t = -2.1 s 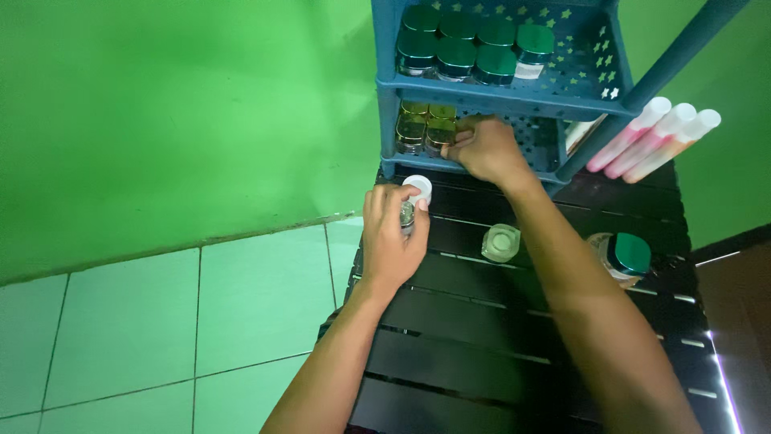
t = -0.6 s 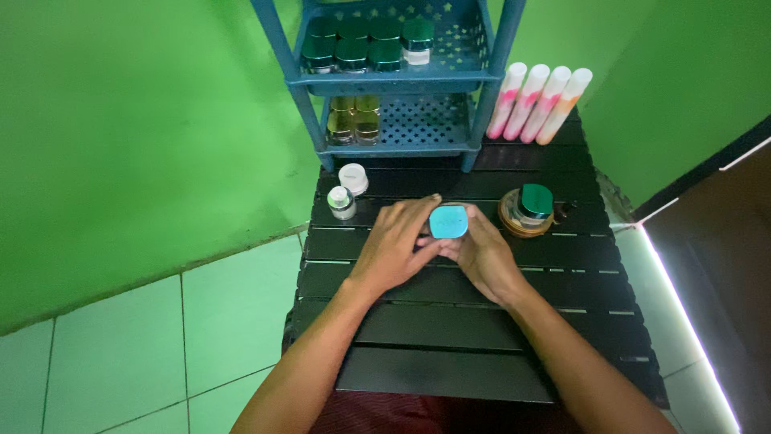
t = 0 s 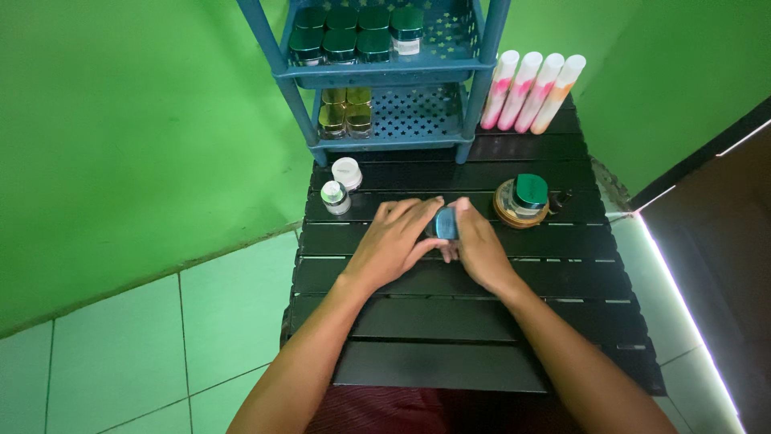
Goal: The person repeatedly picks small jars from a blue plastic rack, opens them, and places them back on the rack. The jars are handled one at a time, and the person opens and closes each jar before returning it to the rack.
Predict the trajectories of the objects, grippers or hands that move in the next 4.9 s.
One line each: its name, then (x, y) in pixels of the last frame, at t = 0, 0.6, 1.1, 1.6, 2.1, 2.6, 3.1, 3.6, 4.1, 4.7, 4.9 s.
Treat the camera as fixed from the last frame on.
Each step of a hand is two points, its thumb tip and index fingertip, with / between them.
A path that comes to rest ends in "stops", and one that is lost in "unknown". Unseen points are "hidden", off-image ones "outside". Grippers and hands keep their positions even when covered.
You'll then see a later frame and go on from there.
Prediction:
small clear glass cream jar: (441, 225) (437, 225) (431, 227) (407, 214) (397, 214) (401, 210) (419, 206) (425, 206) stops
square green jar lid: (447, 223) (449, 224) (445, 222) (421, 219) (445, 223) (448, 221) (464, 224) (461, 231) (461, 235) (462, 230) (465, 228)
thin white inner seal disc: hidden hidden hidden hidden (398, 219) (402, 207) (423, 201) (429, 204) (431, 206) stops
left hand: (441, 246)/(440, 201) (439, 243)/(444, 198) (440, 240)/(433, 203) (394, 199)/(416, 197) (374, 185)/(416, 196) (372, 187)/(414, 202) (402, 198)/(417, 185) (409, 202)/(424, 181) (411, 209)/(423, 184) stops
right hand: (465, 201)/(440, 220) (451, 209)/(438, 216) (453, 203)/(437, 231) (420, 244)/(419, 202) (472, 215)/(427, 197) (472, 209)/(429, 197) (484, 214)/(456, 206) (450, 221)/(440, 201) (433, 229)/(434, 210) (431, 228)/(439, 216) (434, 226)/(441, 215)

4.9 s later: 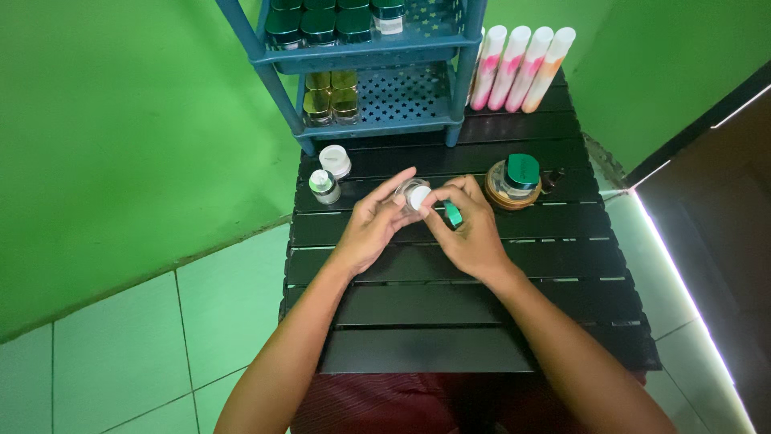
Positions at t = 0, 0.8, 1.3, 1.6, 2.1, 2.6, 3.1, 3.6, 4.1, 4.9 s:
small clear glass cream jar: (413, 197) (405, 200) (407, 202) (407, 200) (399, 197) (396, 193) (404, 194) (403, 197) (405, 199) (408, 204)
thin white inner seal disc: (420, 197) (450, 182) (454, 181) (453, 182) (452, 183) (451, 182) (452, 181) (451, 182) (442, 188) (416, 201)
left hand: (402, 197)/(413, 171) (387, 193)/(410, 170) (388, 189)/(417, 180) (387, 186)/(416, 181) (380, 181)/(404, 184) (392, 185)/(397, 174) (399, 196)/(406, 167) (384, 187)/(407, 168) (387, 184)/(412, 184) (399, 188)/(417, 191)
right hand: (422, 212)/(428, 201) (456, 188)/(456, 189) (463, 180)/(458, 180) (463, 180)/(458, 182) (461, 182)/(456, 184) (461, 183)/(456, 183) (461, 181)/(456, 182) (461, 183)/(454, 181) (445, 196)/(443, 195) (419, 218)/(421, 210)

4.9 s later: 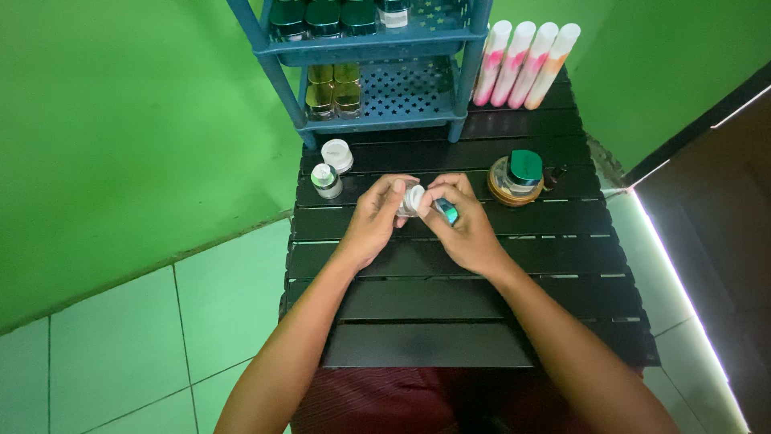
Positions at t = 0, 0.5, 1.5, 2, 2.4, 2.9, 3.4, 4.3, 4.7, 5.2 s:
square green jar lid: (446, 211) (447, 210) (448, 194) (447, 191) (439, 186) (429, 191) (426, 190) (433, 198) stops
thin white inner seal disc: (418, 197) (420, 200) (405, 198) (403, 201) (393, 194) (414, 189) hidden hidden hidden hidden
left hand: (401, 183)/(419, 187) (407, 187)/(423, 187) (400, 189)/(414, 185) (402, 190)/(412, 186) (400, 189)/(408, 181) (398, 193)/(401, 159) (405, 197)/(408, 165) (412, 208)/(417, 175) (415, 210)/(416, 175) (419, 213)/(419, 174)
right hand: (421, 214)/(423, 206) (423, 210)/(425, 203) (463, 174)/(444, 175) (461, 191)/(438, 171) (443, 185)/(436, 164) (426, 211)/(428, 173) (423, 217)/(427, 170) (437, 199)/(435, 198) (428, 203)/(426, 179) (437, 198)/(430, 187)

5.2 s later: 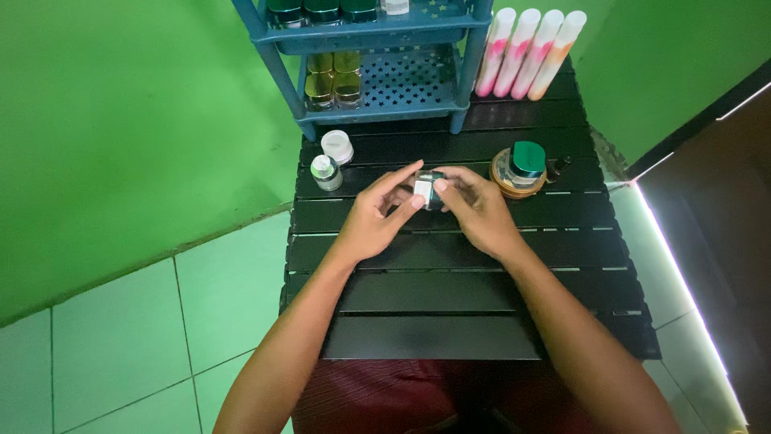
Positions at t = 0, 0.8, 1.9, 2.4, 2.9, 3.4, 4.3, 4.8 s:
small clear glass cream jar: (422, 190) (420, 193) (404, 201) (432, 181) (416, 144) outside (400, 3) outside
square green jar lid: (437, 190) (426, 182) (406, 199) (431, 176) (420, 135) outside outside outside
left hand: (421, 204)/(421, 164) (404, 184)/(417, 164) (392, 172)/(402, 179) (398, 179)/(392, 172) (371, 159)/(361, 137) (364, 71)/(340, 7) (376, 63)/(342, 13) (385, 74)/(348, 19)
right hand: (439, 188)/(431, 178) (417, 211)/(426, 173) (405, 229)/(409, 172) (425, 206)/(440, 153) (418, 166)/(433, 111) (418, 30)/outside (407, 8)/outside (410, 12)/outside

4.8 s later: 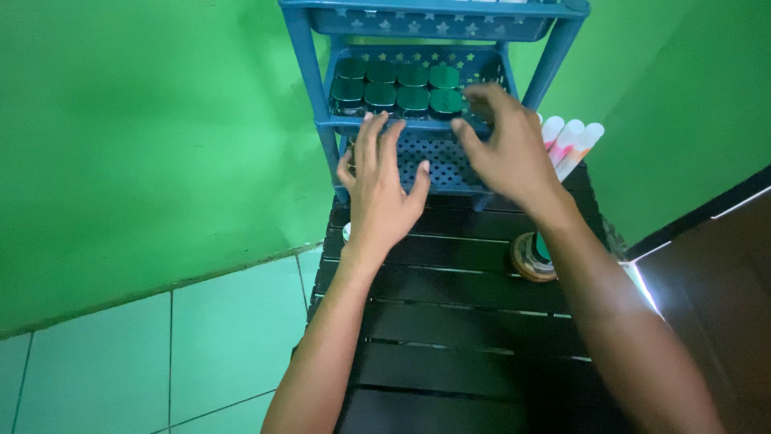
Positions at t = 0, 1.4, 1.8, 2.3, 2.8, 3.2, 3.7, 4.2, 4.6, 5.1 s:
glass jar with green lid: (542, 250) (538, 242) (529, 245) (473, 263) (459, 270) (451, 257) (428, 139) (393, 68) (388, 70) (386, 79)
small frosted white jar: (350, 244) (350, 244) (350, 244) (350, 244) (350, 244) (350, 244) (350, 244) (350, 244) (350, 244) (379, 244)
left hand: (424, 167)/(399, 121) (465, 280)/(459, 241) (465, 279)/(462, 245) (475, 281)/(469, 243) (454, 249)/(449, 264) (432, 236)/(432, 239) (397, 219)/(389, 199) (422, 235)/(416, 215) (413, 239)/(412, 218) (359, 218)/(337, 199)
right hand: (454, 122)/(468, 91) (531, 262)/(552, 227) (517, 261)/(538, 230) (471, 286)/(494, 254) (454, 300)/(483, 257) (446, 287)/(464, 239) (417, 162)/(453, 109) (380, 78)/(398, 42) (380, 84)/(400, 38) (442, 217)/(441, 210)

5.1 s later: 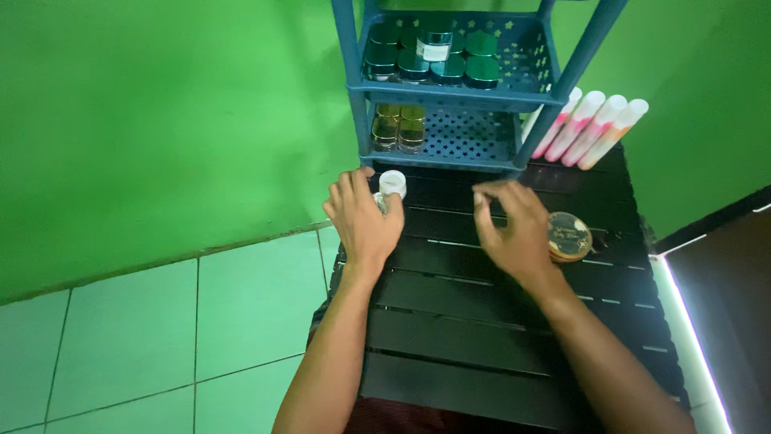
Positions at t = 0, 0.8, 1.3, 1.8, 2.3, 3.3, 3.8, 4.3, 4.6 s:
small frosted white jar: (408, 219) (462, 228) (480, 230) (480, 245) (476, 250) (446, 234) (455, 238) (453, 229) (451, 211)
silver lid with crystal knob: (378, 200) hidden hidden hidden hidden (466, 232) (475, 237) (477, 235) (503, 216)
left hand: (391, 193)/(371, 172) (464, 240)/(457, 200) (481, 243)/(477, 202) (481, 240)/(474, 231) (466, 236)/(468, 235) (429, 213)/(449, 228) (436, 215)/(453, 234) (432, 210)/(444, 221) (436, 209)/(441, 205)
right hand: (479, 197)/(479, 190) (468, 241)/(474, 212) (498, 218)/(482, 224) (495, 224)/(481, 243) (497, 233)/(486, 243) (469, 264)/(486, 219) (465, 247)/(473, 218) (465, 252)/(477, 219) (491, 225)/(501, 203)

